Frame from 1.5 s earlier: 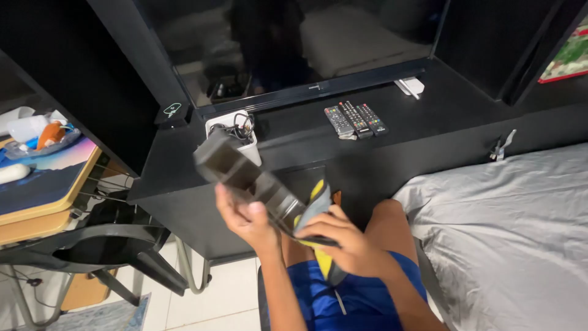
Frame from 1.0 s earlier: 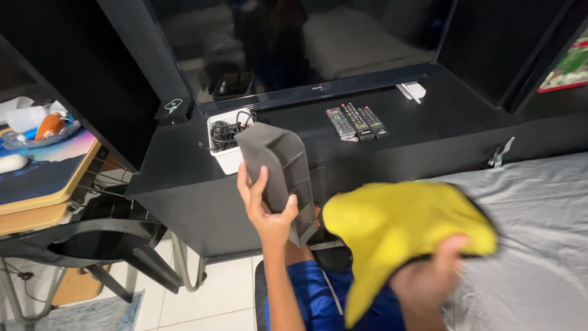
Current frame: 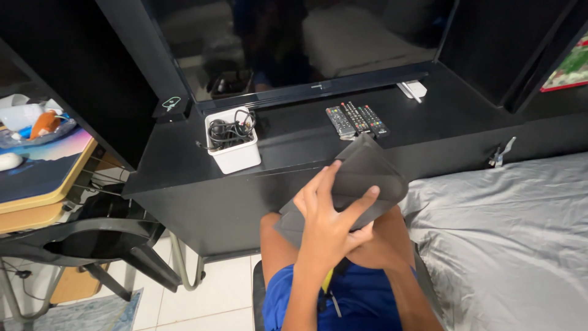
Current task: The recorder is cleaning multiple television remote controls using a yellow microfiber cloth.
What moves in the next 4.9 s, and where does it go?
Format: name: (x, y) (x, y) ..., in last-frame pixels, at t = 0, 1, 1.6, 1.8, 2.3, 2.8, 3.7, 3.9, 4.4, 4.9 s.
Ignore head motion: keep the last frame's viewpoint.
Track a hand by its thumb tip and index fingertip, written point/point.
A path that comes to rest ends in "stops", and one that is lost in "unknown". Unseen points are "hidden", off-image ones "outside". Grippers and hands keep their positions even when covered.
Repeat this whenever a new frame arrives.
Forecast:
smoky grey plastic compartment organizer: (349, 188) (327, 181) (347, 199) (332, 192) (340, 220) (327, 206) (309, 209) (327, 215) (357, 173) (419, 100)
yellow and grey microfiber cloth: (329, 278) (344, 256) (360, 276) (375, 254) (375, 283) (413, 252) (346, 213) (364, 181) (364, 259) (401, 172)
left hand: (369, 223)/(376, 192) (333, 224)/(325, 186) (348, 241)/(351, 203) (335, 229)/(331, 189) (337, 254)/(340, 213) (320, 224)/(305, 181) (296, 201)/(295, 179) (307, 217)/(309, 180) (361, 196)/(339, 155) (389, 137)/(389, 115)
right hand: (337, 234)/(340, 198) (343, 232)/(340, 202) (350, 237)/(351, 219) (384, 219)/(377, 210) (350, 251)/(344, 229) (404, 262)/(392, 245) (327, 236)/(329, 190) (358, 178)/(362, 141) (355, 217)/(358, 208) (406, 136)/(412, 129)

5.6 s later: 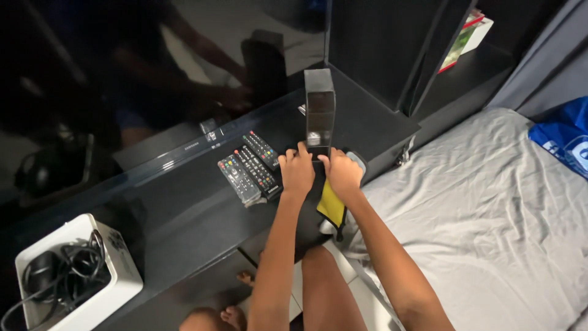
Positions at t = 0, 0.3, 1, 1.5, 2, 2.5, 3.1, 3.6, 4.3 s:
yellow and grey microfiber cloth: (335, 200) (337, 199) (336, 206) (314, 276) outside outside outside outside outside
black remote with green and red top buttons: (263, 151) (266, 150) (283, 180) (275, 235) (186, 294) (193, 308) (246, 305) (236, 328) (240, 294)
left hand: (311, 155)/(303, 144) (312, 158)/(292, 146) (298, 210)/(297, 185) (264, 287)/(264, 245) outside outside outside outside outside
right hand: (320, 155)/(333, 158) (321, 158)/(337, 160) (321, 170)/(335, 163) (320, 283)/(312, 253) outside outside outside outside outside

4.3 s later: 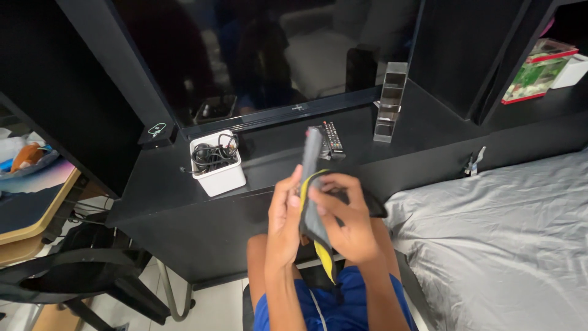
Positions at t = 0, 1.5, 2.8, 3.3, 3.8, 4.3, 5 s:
yellow and grey microfiber cloth: (322, 216) (356, 207) (299, 245) (335, 206) (280, 219) (333, 226) (355, 241)
black remote with green and red top buttons: (309, 170) (341, 202) (275, 172) (324, 198) (269, 172) (319, 204) (329, 211)
left hand: (296, 196)/(301, 172) (326, 231)/(336, 208) (277, 190)/(270, 168) (316, 221)/(323, 197) (258, 180)/(284, 175) (317, 223)/(326, 204) (311, 219)/(324, 205)
right hand: (321, 206)/(315, 189) (373, 184)/(371, 179) (293, 212)/(294, 201) (339, 185)/(337, 165) (265, 231)/(272, 185) (347, 184)/(341, 179) (366, 180)/(354, 180)

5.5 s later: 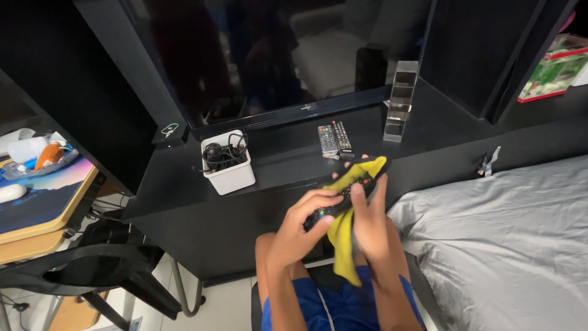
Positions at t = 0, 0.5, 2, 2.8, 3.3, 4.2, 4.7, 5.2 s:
yellow and grey microfiber cloth: (349, 216) (338, 230) (302, 250) (297, 207) (317, 241) (320, 207) (326, 220) (317, 249)
black remote with green and red top buttons: (338, 202) (323, 198) (278, 193) (290, 207) (294, 201) (307, 206) (313, 203) (305, 198)
left hand: (334, 218)/(339, 201) (334, 205)/(328, 182) (264, 194)/(267, 171) (285, 190)/(284, 169) (280, 190)/(287, 169) (301, 191)/(303, 170) (308, 188)/(315, 166) (297, 189)/(300, 170)
right hand: (364, 181)/(357, 164) (345, 190)/(348, 163) (310, 230)/(298, 214) (303, 186)/(296, 168) (319, 211)/(302, 191) (318, 171)/(320, 159) (322, 184)/(323, 175) (313, 211)/(314, 203)

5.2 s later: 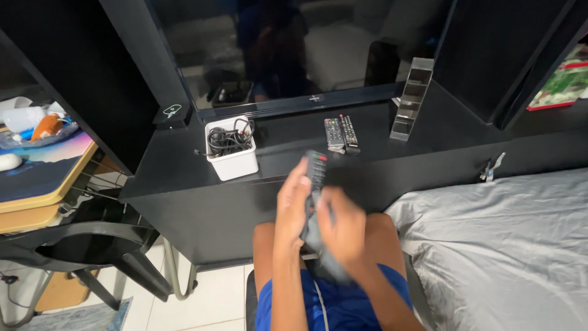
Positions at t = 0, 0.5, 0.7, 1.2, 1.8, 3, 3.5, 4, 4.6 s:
yellow and grey microfiber cloth: (323, 241) (314, 254) (316, 271) (335, 235) (334, 239) (325, 261) (334, 235) (339, 285) (355, 259)
black remote with green and red top buttons: (313, 188) (297, 185) (300, 189) (313, 192) (309, 185) (312, 191) (318, 193) (317, 184) (335, 187)
left hand: (306, 179)/(310, 160) (286, 172)/(290, 152) (285, 172)/(294, 151) (302, 176)/(305, 155) (297, 171)/(302, 149) (298, 174)/(307, 155) (303, 176)/(315, 156) (297, 172)/(310, 156) (319, 176)/(339, 174)
right hand: (322, 202)/(323, 194) (302, 218)/(306, 217) (305, 241)/(308, 238) (332, 208)/(324, 175) (337, 211)/(328, 193) (328, 231)/(318, 216) (330, 200)/(324, 182) (337, 259)/(327, 244) (340, 220)/(341, 220)

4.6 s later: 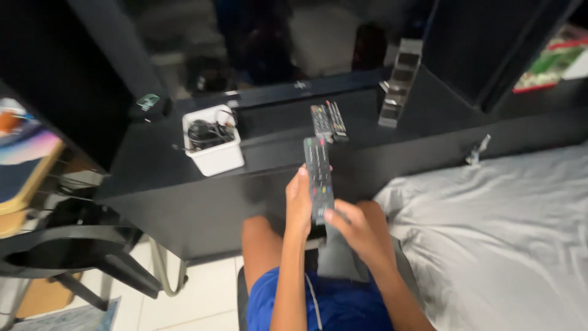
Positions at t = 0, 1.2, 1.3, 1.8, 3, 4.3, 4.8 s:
yellow and grey microfiber cloth: (342, 253) (378, 177) (378, 176) (384, 169) (344, 152) (330, 197) (348, 215)
black remote with green and red top buttons: (319, 180) (385, 126) (386, 126) (388, 121) (395, 116) stops
grey plastic-wrapped remote: (321, 121) (321, 121) (321, 121) (321, 121) (321, 121) (296, 156) (316, 169)
left hand: (302, 168)/(323, 165) (376, 152)/(372, 139) (377, 151)/(372, 138) (382, 145)/(377, 133) (330, 145)/(327, 136) (296, 168)/(303, 167) (314, 187)/(309, 172)
right hand: (325, 214)/(326, 214) (386, 141)/(380, 149) (386, 140)/(380, 148) (393, 130)/(386, 139) (341, 136)/(350, 127) (326, 169)/(329, 155) (340, 186)/(337, 173)

